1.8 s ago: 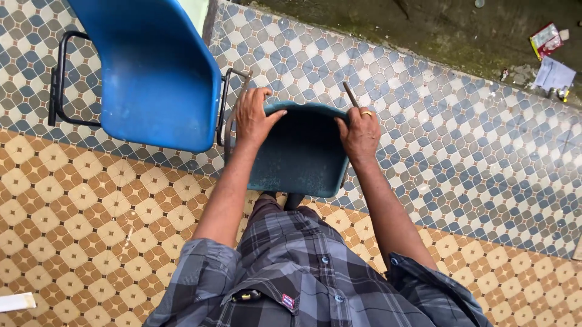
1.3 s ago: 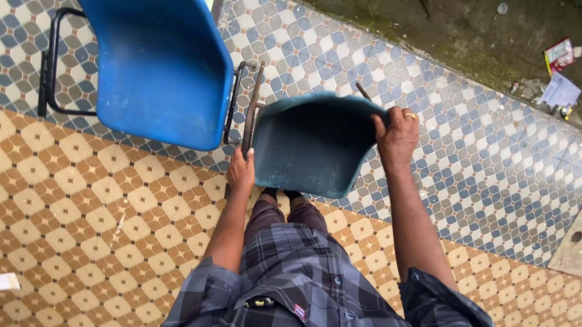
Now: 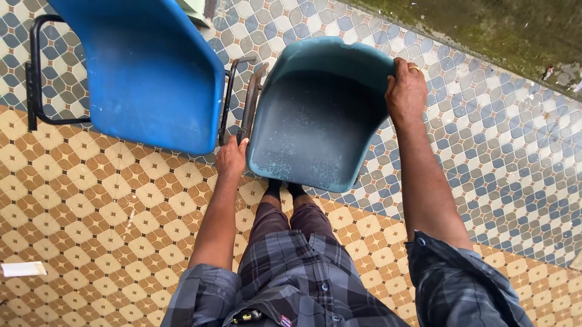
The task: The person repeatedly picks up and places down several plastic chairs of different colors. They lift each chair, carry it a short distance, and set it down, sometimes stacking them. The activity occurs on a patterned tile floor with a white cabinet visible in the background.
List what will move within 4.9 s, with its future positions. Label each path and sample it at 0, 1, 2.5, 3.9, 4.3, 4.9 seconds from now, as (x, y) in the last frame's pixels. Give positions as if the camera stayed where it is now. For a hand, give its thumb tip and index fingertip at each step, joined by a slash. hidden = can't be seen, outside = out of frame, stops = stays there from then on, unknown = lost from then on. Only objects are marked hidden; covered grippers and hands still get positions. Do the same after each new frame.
dark teal plastic chair with speckled seat: (318, 114) (297, 114) (297, 114) hidden hidden hidden
left hand: (245, 140)/(236, 141) (268, 161)/(253, 136) outside outside outside outside
right hand: (391, 78)/(396, 60) (347, 120)/(358, 88) outside outside outside outside

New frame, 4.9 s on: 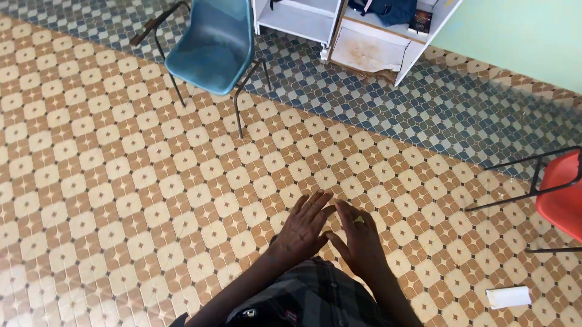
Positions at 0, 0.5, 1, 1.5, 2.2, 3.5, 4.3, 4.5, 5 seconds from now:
light teal plastic chair with white lettering: (214, 49) (214, 49) (214, 49) (214, 49) (214, 49) (218, 44) (208, 51) (200, 56) (201, 60)
left hand: (330, 231)/(331, 203) (306, 160)/(308, 131) (284, 108)/(276, 84) (250, 66)/(243, 46) (220, 12)/outside outside outside outside (172, 0)/outside
right hand: (327, 233)/(339, 202) (308, 150)/(312, 124) (283, 99)/(276, 77) (249, 60)/(245, 43) (221, 3)/outside outside outside outside (192, 12)/(196, 2)

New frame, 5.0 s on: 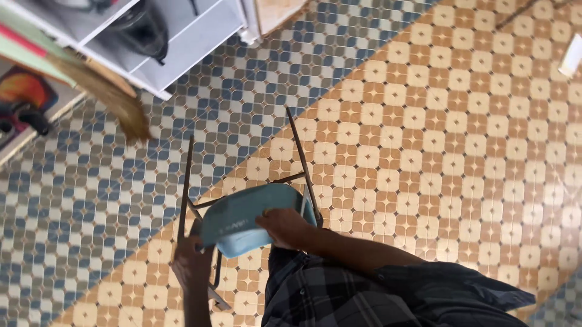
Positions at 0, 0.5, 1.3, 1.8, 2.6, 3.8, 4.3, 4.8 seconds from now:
light teal plastic chair with white lettering: (255, 218) (299, 192) (338, 214) (365, 225) (412, 255) outside outside outside
left hand: (213, 242)/(201, 242) (272, 229)/(260, 231) (346, 222)/(339, 211) (403, 246)/(403, 234) (500, 264)/(512, 261) outside outside outside
right hand: (272, 234)/(259, 221) (345, 228)/(347, 226) (407, 281)/(409, 281) (449, 325)/outside outside outside outside outside

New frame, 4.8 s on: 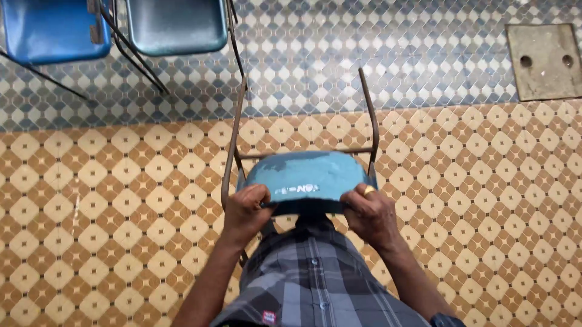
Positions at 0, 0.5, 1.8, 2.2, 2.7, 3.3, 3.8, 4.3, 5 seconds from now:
light teal plastic chair with white lettering: (305, 182) (330, 74) outside outside outside outside outside outside outside
left hand: (274, 200)/(261, 200) (300, 96)/(290, 91) outside outside outside (270, 0)/outside outside outside outside
right hand: (348, 205)/(345, 201) (369, 90)/(368, 86) outside outside outside outside outside outside outside

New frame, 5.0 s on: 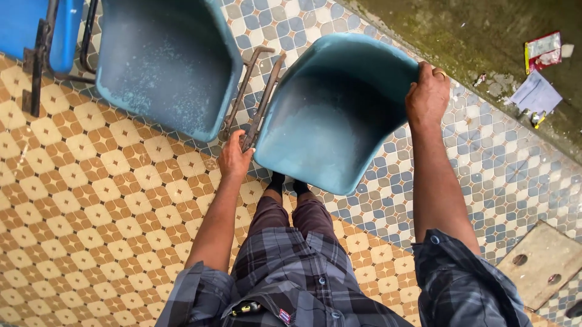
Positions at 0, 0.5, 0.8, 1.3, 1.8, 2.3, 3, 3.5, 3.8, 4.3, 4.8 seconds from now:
light teal plastic chair with white lettering: (332, 111) (323, 117) (326, 130) (326, 130) (326, 130) (326, 130) hidden hidden hidden hidden hidden
left hand: (253, 153)/(241, 134) (250, 148)/(227, 122) (273, 189)/(258, 162) (263, 253)/(233, 237) (221, 319)/(179, 326) outside outside outside outside outside outside
right hand: (416, 85)/(421, 65) (401, 101)/(425, 67) (307, 185)/(313, 157) (261, 257)/(242, 233) (219, 320)/(184, 308) outside outside outside outside outside outside

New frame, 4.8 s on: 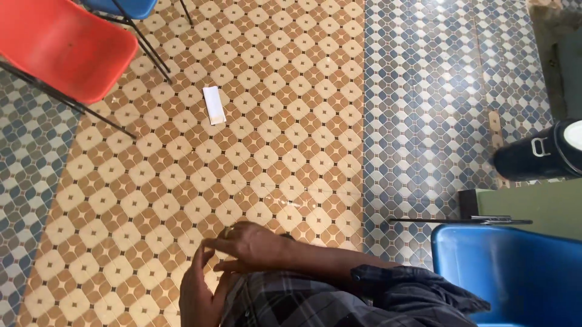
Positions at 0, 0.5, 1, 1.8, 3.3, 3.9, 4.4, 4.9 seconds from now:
red plastic chair: (68, 45) (68, 45) (68, 45) (68, 45) (64, 43) (70, 46) (73, 47) (81, 51)
left hand: (229, 272)/(199, 245) (156, 194)/(134, 169) (87, 140)/(67, 116) outside outside outside outside outside
right hand: (215, 271)/(201, 243) (139, 186)/(127, 159) (81, 131)/(74, 113) outside outside outside outside outside

